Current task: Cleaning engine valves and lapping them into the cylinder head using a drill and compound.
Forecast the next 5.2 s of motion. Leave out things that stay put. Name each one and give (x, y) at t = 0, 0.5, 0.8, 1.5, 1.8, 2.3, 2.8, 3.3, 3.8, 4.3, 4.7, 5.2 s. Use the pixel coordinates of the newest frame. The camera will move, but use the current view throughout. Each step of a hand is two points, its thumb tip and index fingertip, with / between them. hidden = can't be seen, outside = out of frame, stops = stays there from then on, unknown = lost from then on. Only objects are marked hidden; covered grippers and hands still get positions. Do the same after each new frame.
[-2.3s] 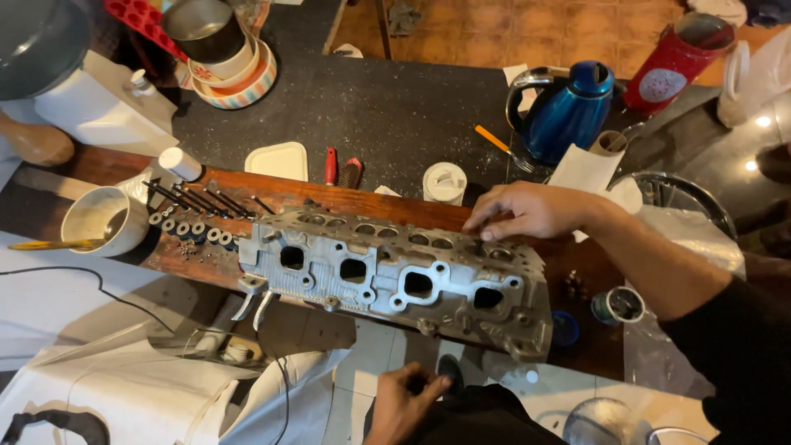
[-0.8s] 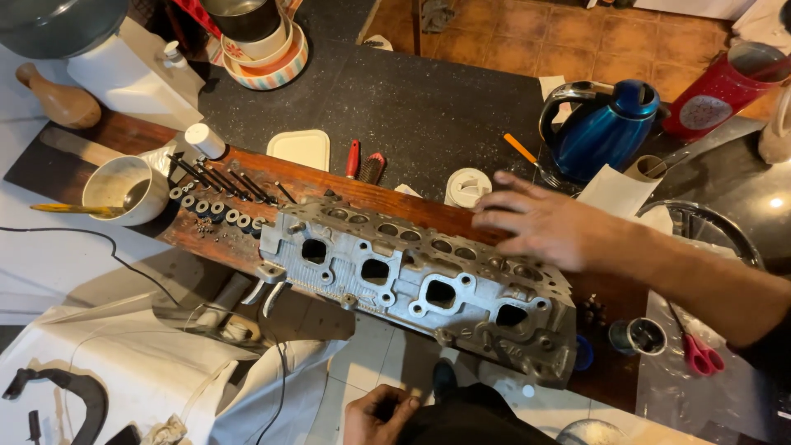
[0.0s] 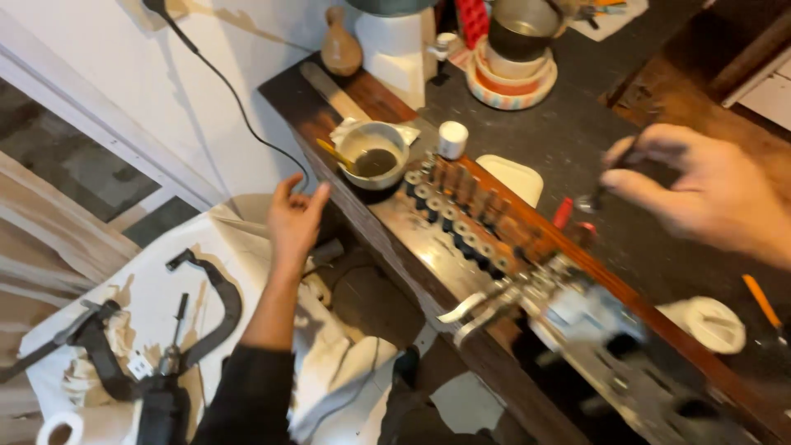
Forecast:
dark steel engine valve: (611, 173) (405, 131) (398, 141) (397, 159) stops
yellow-handled paintbrush: (337, 156) (356, 159) (340, 155) (348, 159) (348, 157) (346, 157) (350, 157) (349, 159) (353, 155) (345, 153) stops
left hand: (327, 192)/(304, 179) (363, 161)/(358, 163) (336, 146)/(339, 151) (342, 151)/(346, 155) (353, 156)/(355, 159) (344, 149)/(346, 154) (356, 156)/(355, 160) (346, 149)/(349, 156) (358, 154)/(359, 156) (345, 144)/(346, 150) stops
right hand: (617, 189)/(616, 170) (402, 141)/(404, 135) (394, 152)/(397, 148) (395, 170)/(395, 162) stops

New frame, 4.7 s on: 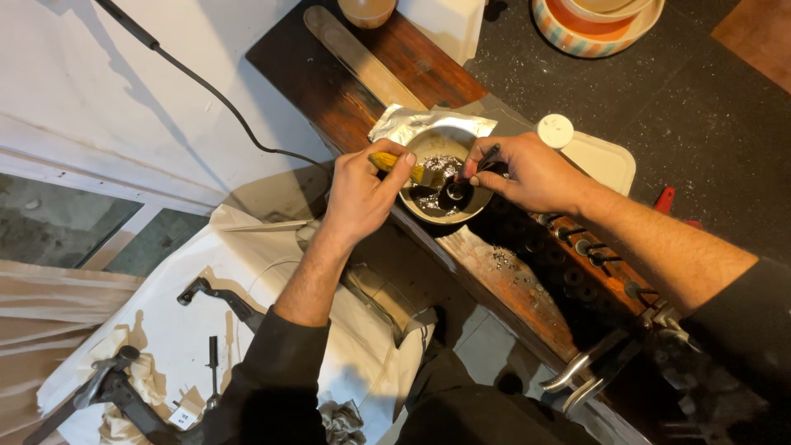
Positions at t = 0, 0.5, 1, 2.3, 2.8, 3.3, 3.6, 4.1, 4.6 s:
dark steel engine valve: (476, 169) (473, 167) (472, 159) (485, 152) (514, 139) (511, 134) (510, 137) (508, 139) (630, 173)
yellow-handled paintbrush: (410, 171) (408, 171) (410, 182) (399, 174) (394, 181) stops
left hand: (408, 159)/(410, 165) (406, 161)/(408, 168) (407, 168)/(409, 176) (398, 165)/(400, 163) (392, 174)/(392, 174) (391, 177)/(387, 173) stops
right hand: (473, 182)/(474, 173) (470, 180)/(472, 168) (468, 178)/(471, 164) (477, 169)/(469, 155) (500, 162)/(500, 145) (502, 161)/(504, 143) (496, 167)/(507, 148) (490, 166)/(510, 150) (629, 197)/(640, 173)

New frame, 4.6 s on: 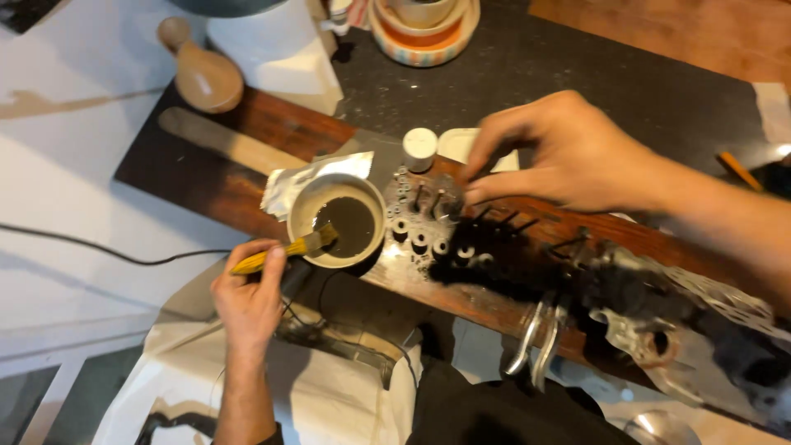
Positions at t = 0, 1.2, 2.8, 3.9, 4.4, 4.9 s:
dark steel engine valve: (460, 183) (532, 240) hidden hidden hidden hidden
left hand: (280, 252)/(279, 248) (278, 243)/(273, 243) (509, 406)/(507, 392) outside outside outside
right hand: (468, 203)/(467, 181) (540, 245)/(538, 233) outside outside outside outside

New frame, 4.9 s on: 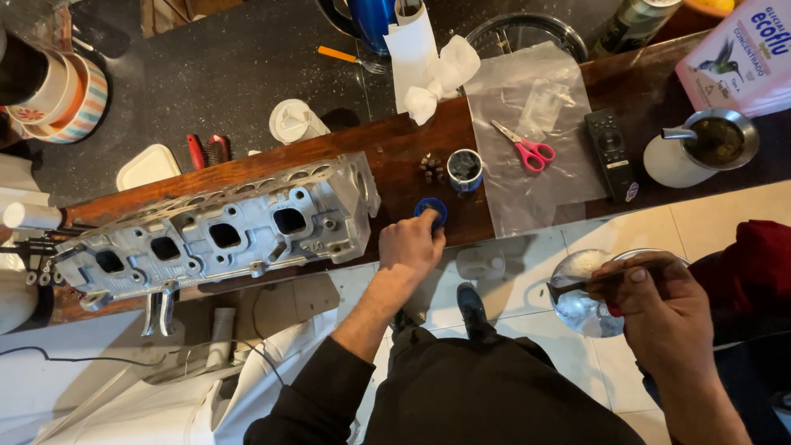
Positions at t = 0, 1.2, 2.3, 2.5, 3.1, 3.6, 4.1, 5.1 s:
dark steel engine valve: (606, 279) (544, 257) (403, 263) (375, 270) (371, 266) (382, 256) (384, 248) (380, 269)
left hand: (435, 232)/(431, 221) (432, 234)/(421, 214) (390, 418)/(346, 316) (374, 420)/(321, 325) (390, 395)/(323, 328) (373, 351)/(337, 319) (350, 343)/(351, 317) (377, 375)/(324, 317)
right hand: (636, 269)/(631, 269) (567, 245)/(564, 243) (419, 248)/(421, 224) (388, 254)/(389, 234) (377, 248)/(390, 234) (384, 241)/(413, 242) (386, 229)/(414, 236) (385, 258)/(396, 242)

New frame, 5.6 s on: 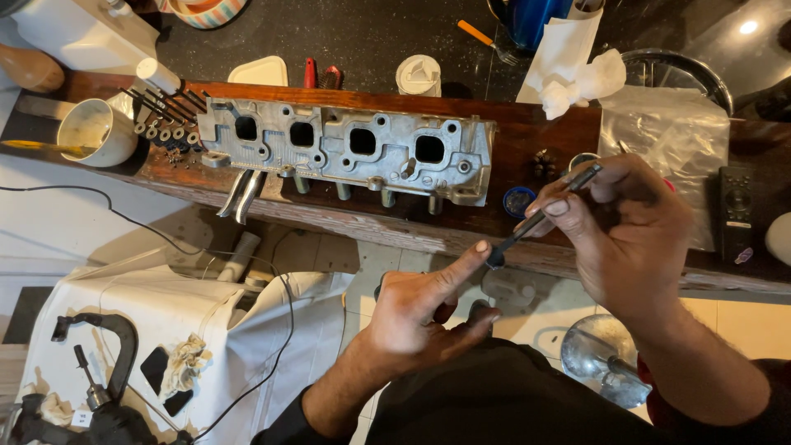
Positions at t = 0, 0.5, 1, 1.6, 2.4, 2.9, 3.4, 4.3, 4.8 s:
dark steel engine valve: (545, 211) (544, 209) (538, 211) (525, 213) (634, 179) (499, 164) (313, 157) (84, 148) (53, 146)
crumpled stained rag: (185, 366) (185, 366) (185, 366) (185, 366) (185, 366) (185, 366) (155, 381) (243, 386) (239, 386)
left hand: (489, 317)/(483, 244) (495, 322)/(488, 249) (497, 315)/(496, 258) (465, 303)/(502, 270) (426, 314)/(422, 281) (140, 351)/(198, 297) (182, 376)/(167, 371) (243, 392)/(237, 387) (239, 397)/(234, 396)
right hand: (551, 207)/(582, 200) (550, 198)/(576, 201) (543, 194)/(575, 193) (529, 185)/(554, 188) (675, 146)/(701, 138) (535, 130)/(520, 132) unknown

